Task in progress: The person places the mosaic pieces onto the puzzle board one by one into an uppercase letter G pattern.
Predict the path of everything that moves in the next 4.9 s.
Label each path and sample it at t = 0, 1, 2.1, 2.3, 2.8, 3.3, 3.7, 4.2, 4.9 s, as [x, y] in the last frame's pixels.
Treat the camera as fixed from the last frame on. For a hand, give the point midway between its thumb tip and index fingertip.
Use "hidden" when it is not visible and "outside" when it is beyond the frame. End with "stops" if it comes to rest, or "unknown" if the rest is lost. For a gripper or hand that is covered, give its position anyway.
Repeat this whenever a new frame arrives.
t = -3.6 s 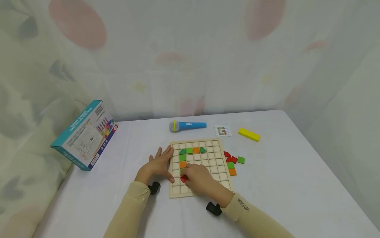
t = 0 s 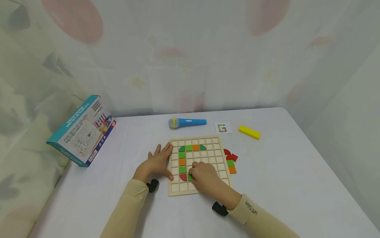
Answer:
orange square tile: [232, 170] [232, 170] [233, 173] [233, 171] [206, 170] [199, 176] stops
right hand: [187, 178] [227, 172] [229, 175] [229, 173] [202, 173] [194, 177] [193, 177] [200, 171] [232, 158]

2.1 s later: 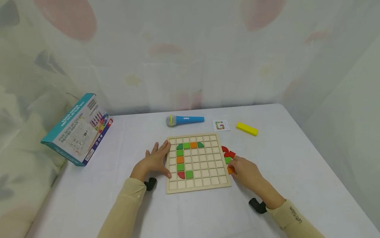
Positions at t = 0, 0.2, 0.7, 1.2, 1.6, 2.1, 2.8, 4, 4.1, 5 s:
orange square tile: [230, 170] [231, 168] [204, 168] [197, 174] stops
red quarter-circle tile: [232, 155] [232, 155] [232, 155] [232, 155] [232, 155] [232, 155] [232, 154] [235, 154] [236, 154] [216, 162]
right hand: [226, 173] [226, 170] [200, 170] [192, 175] [191, 175] [197, 169] [230, 156] [232, 156] [232, 156] [211, 166]

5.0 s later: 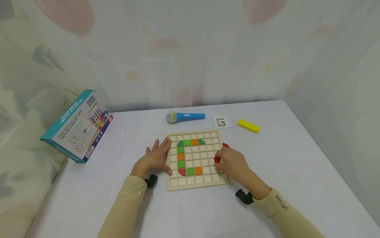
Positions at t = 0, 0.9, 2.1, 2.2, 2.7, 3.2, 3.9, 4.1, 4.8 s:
red quarter-circle tile: [217, 160] [205, 170] stops
green square tile: [230, 158] [230, 158] [229, 158] [229, 158] [230, 161] [215, 157] [204, 163] stops
right hand: [212, 163] [200, 172] [226, 160] [225, 161] [227, 164] [212, 160] [200, 163] [200, 163] [226, 147]

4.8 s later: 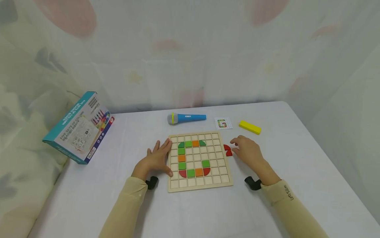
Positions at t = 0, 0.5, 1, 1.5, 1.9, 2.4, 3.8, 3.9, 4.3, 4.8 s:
red quarter-circle tile: [227, 147] [227, 147] [226, 145] [225, 145] [217, 146] [203, 154] stops
right hand: [227, 148] [226, 151] [222, 147] [221, 147] [212, 149] [198, 156] [219, 150] [223, 151] [226, 156] [226, 154]

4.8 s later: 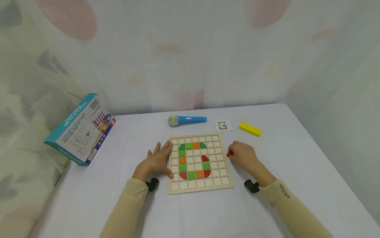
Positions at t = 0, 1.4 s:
red mosaic tile: [230, 154] [196, 159]
right hand: [226, 155] [192, 162]

